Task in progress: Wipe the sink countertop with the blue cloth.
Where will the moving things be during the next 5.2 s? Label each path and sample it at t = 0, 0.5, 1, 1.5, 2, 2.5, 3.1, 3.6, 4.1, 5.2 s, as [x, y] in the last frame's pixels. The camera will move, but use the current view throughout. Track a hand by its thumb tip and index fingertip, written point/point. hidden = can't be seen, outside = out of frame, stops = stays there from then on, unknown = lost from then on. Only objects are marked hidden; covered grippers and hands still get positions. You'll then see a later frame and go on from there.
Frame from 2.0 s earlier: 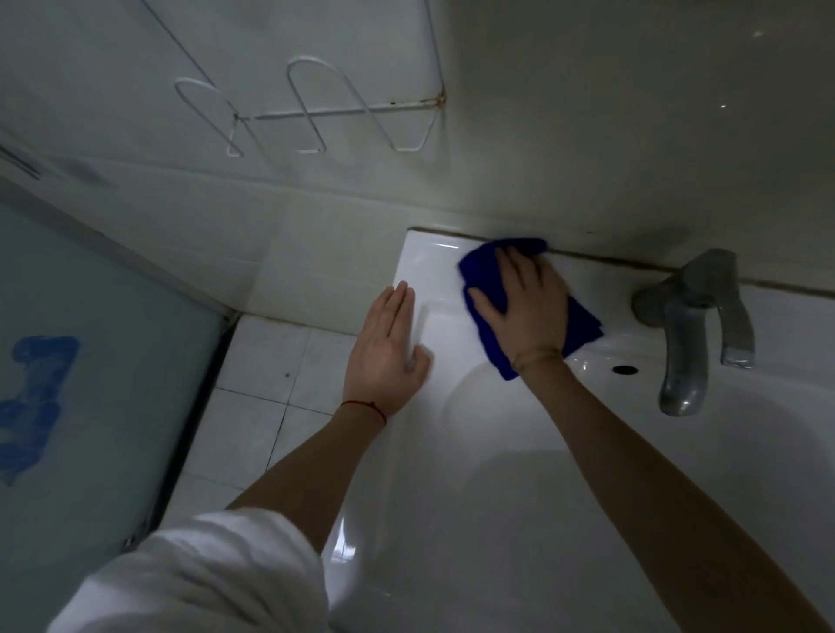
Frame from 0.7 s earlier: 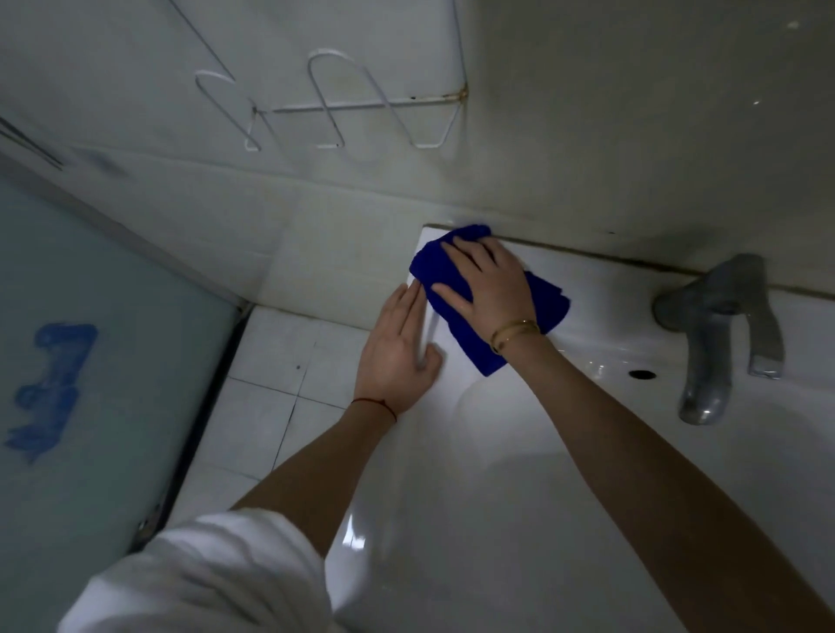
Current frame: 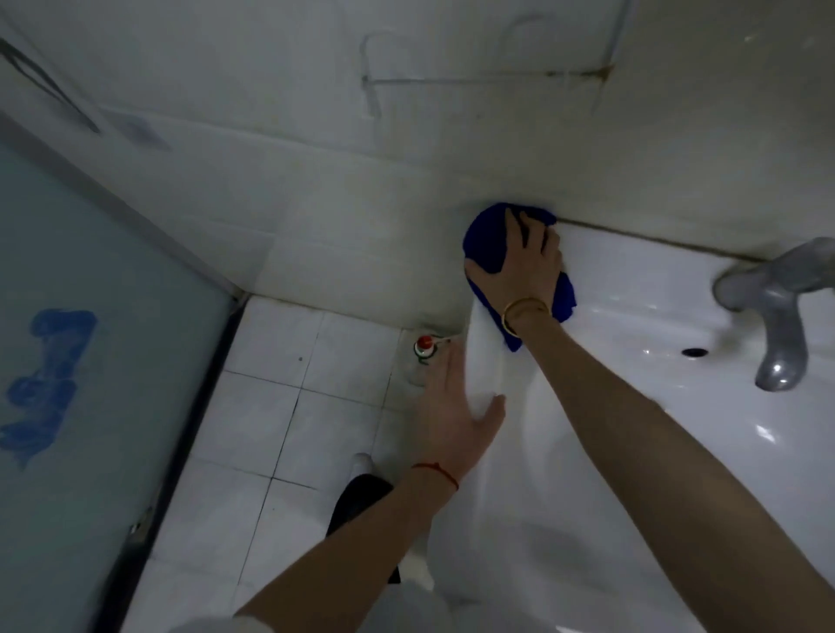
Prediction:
blue cloth: [514, 268] [493, 296] [486, 326] [480, 340] [467, 458] [584, 622] outside outside [567, 554] [697, 617]
left hand: [500, 392]/[453, 338] [488, 438]/[449, 380] [488, 445]/[450, 385] [470, 483]/[441, 420] [443, 564]/[428, 492] [436, 568]/[423, 512] [493, 510]/[473, 446] [486, 505]/[474, 446] [501, 504]/[475, 444] [546, 487]/[540, 434]
right hand: [470, 258]/[513, 212] [460, 299]/[492, 244] [456, 327]/[490, 271] [452, 347]/[484, 283] [425, 462]/[470, 395] [533, 630]/[561, 562] [657, 622]/[682, 607] [640, 615]/[657, 582] [522, 538]/[534, 493] [656, 629]/[650, 574]

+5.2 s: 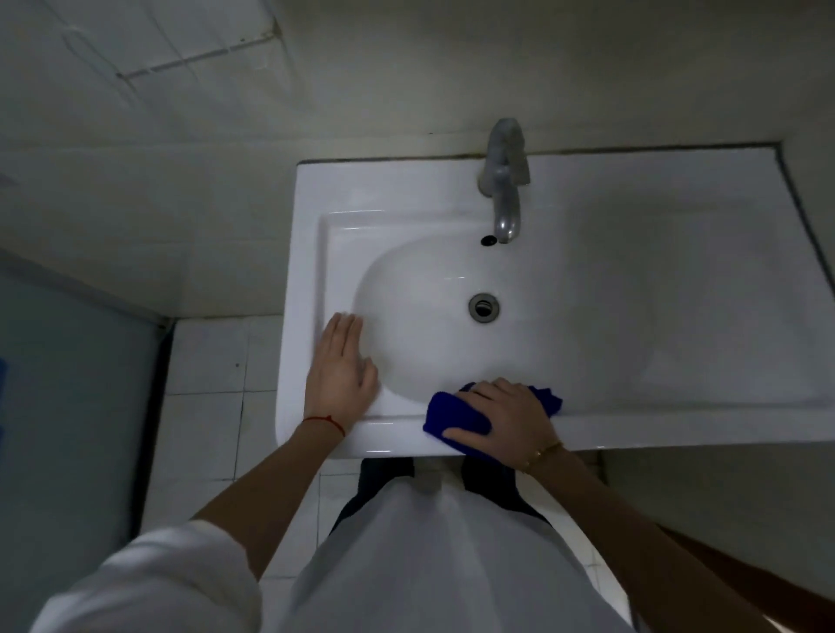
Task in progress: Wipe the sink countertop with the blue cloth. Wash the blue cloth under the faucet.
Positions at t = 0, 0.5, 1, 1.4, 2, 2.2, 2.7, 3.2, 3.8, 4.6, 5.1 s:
blue cloth: [485, 415] [634, 397] [553, 303] [539, 282] [525, 274] [513, 267] [482, 258] [485, 260] [489, 262] [494, 270] [487, 260]
left hand: [364, 357]/[353, 319] [440, 355]/[425, 332] [491, 208]/[487, 196] [514, 186]/[514, 185] [505, 176]/[509, 163] [461, 221]/[467, 211] [467, 241]/[472, 238] [467, 248]/[469, 224] [477, 248]/[482, 260] [494, 251]/[500, 256] [474, 249]/[479, 259]
right hand: [447, 427]/[461, 401] [601, 394]/[603, 380] [521, 297]/[532, 284] [508, 270]/[520, 268] [492, 257]/[507, 261] [483, 254]/[502, 262] [496, 248]/[499, 236] [492, 244]/[494, 239] [499, 250]/[503, 263] [507, 244]/[502, 253] [500, 255]/[500, 264]

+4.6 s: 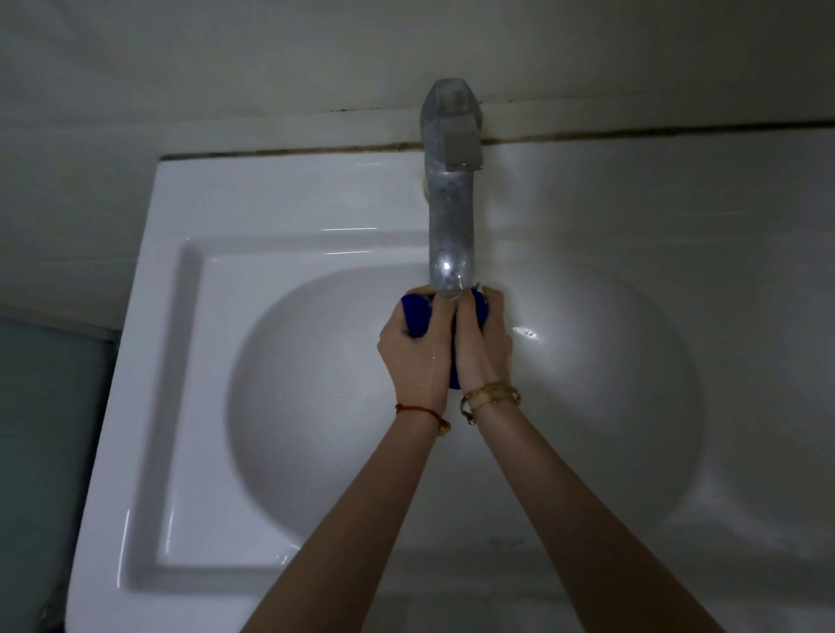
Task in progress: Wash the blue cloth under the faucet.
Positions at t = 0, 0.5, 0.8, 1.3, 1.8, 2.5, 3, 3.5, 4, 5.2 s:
blue cloth: [446, 326] [437, 308] [446, 316] [448, 319] [447, 315] [450, 326] [447, 321] [447, 322] [444, 325] [441, 327]
left hand: [446, 296]/[453, 307] [420, 288]/[419, 311] [424, 292]/[431, 307] [444, 301]/[434, 281] [444, 291]/[439, 309] [426, 293]/[441, 301] [453, 288]/[443, 300] [430, 290]/[427, 307] [442, 302]/[437, 302] [420, 295]/[434, 317]
right hand: [466, 286]/[462, 295] [461, 297]/[455, 317] [471, 293]/[466, 307] [462, 281]/[459, 284] [465, 287]/[466, 320] [474, 286]/[456, 295] [466, 278]/[451, 316] [462, 299]/[456, 330] [476, 270]/[449, 299] [442, 300]/[457, 311]

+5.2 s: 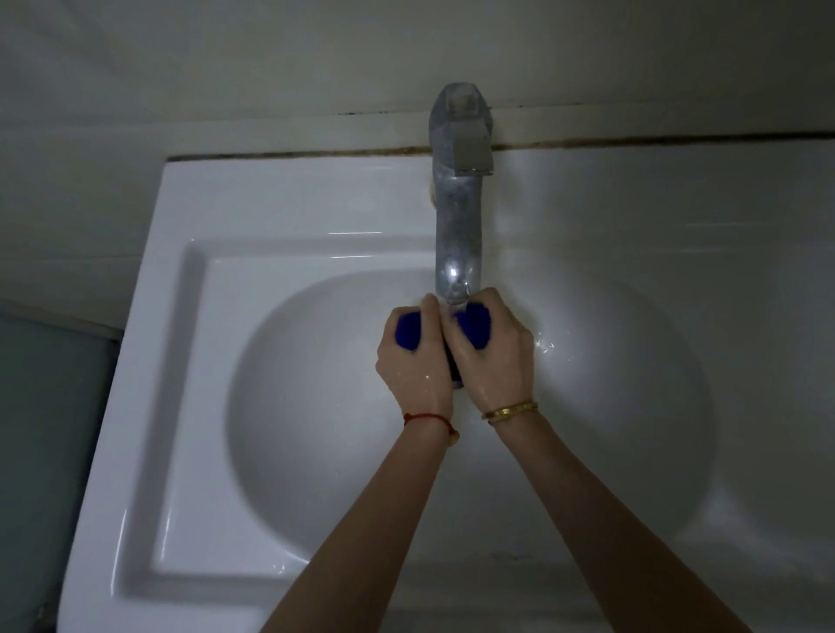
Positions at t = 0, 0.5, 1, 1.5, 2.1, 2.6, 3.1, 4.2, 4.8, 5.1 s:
left hand: [425, 301]/[439, 324] [449, 305]/[448, 310] [433, 307]/[438, 324] [418, 292]/[444, 315] [457, 310]/[450, 307] [441, 306]/[440, 323] [422, 308]/[435, 315] [457, 306]/[453, 309] [438, 305]/[434, 321] [425, 308]/[428, 329]
right hand: [447, 307]/[462, 318] [457, 303]/[463, 318] [465, 317]/[468, 337] [467, 307]/[465, 302] [478, 288]/[469, 314] [462, 306]/[464, 334] [449, 311]/[474, 302] [476, 288]/[458, 315] [462, 312]/[460, 333] [466, 314]/[460, 341]

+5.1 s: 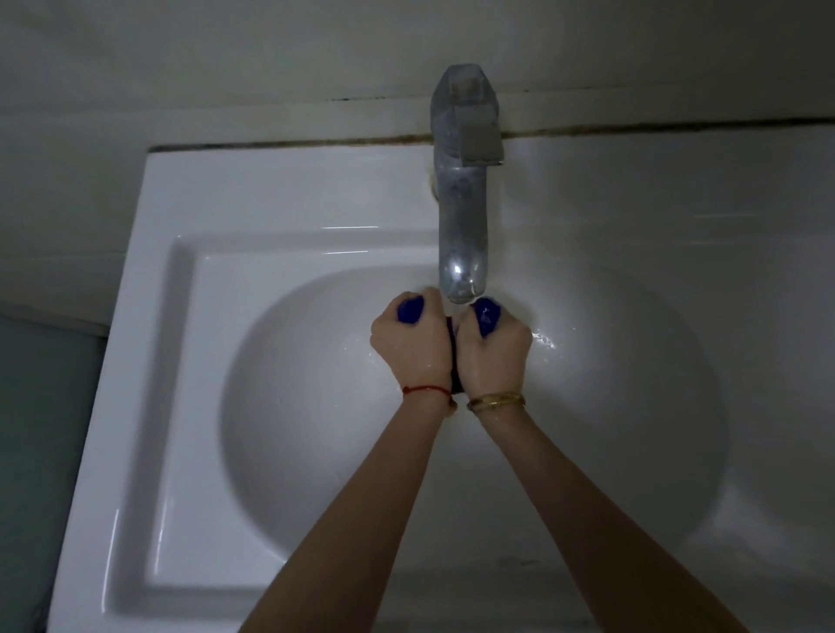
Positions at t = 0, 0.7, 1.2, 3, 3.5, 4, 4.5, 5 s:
blue cloth: [451, 329] [457, 341] [457, 323] [462, 321] [451, 311] [456, 336] [453, 356] [458, 363]
chrome faucet lever: [475, 119] [475, 119] [475, 119] [475, 119] [475, 119] [475, 119] [478, 118] [472, 141]
left hand: [426, 305]/[430, 327] [450, 312]/[448, 307] [456, 293]/[449, 297] [466, 296]/[454, 292] unknown
right hand: [469, 311]/[463, 339] [474, 284]/[467, 300] [474, 288]/[464, 313] [468, 296]/[461, 310] [474, 300]/[474, 327] [465, 317]/[490, 278] [476, 216]/[494, 143] [562, 296]/[578, 248]

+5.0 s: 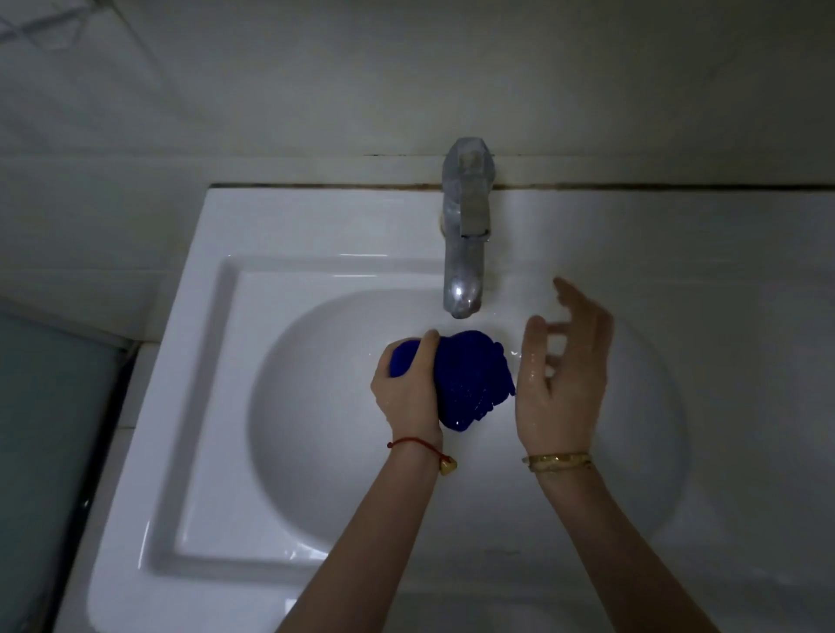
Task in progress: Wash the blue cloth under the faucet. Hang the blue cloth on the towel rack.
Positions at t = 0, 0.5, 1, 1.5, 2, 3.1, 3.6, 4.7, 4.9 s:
blue cloth: [455, 373] [458, 381] [457, 361] [453, 359] [453, 354] [445, 354] [467, 389] outside outside
left hand: [435, 336]/[430, 339] [451, 347]/[445, 342] [447, 331]/[449, 353] [437, 344]/[435, 365] [436, 313]/[447, 336] [428, 331]/[428, 356] [468, 370]/[453, 361] outside outside
right hand: [538, 315]/[553, 279] [469, 352]/[463, 348] [461, 323]/[453, 359] [470, 346]/[462, 368] [459, 322]/[457, 334] [454, 337]/[458, 363] [466, 360]/[481, 362] outside outside

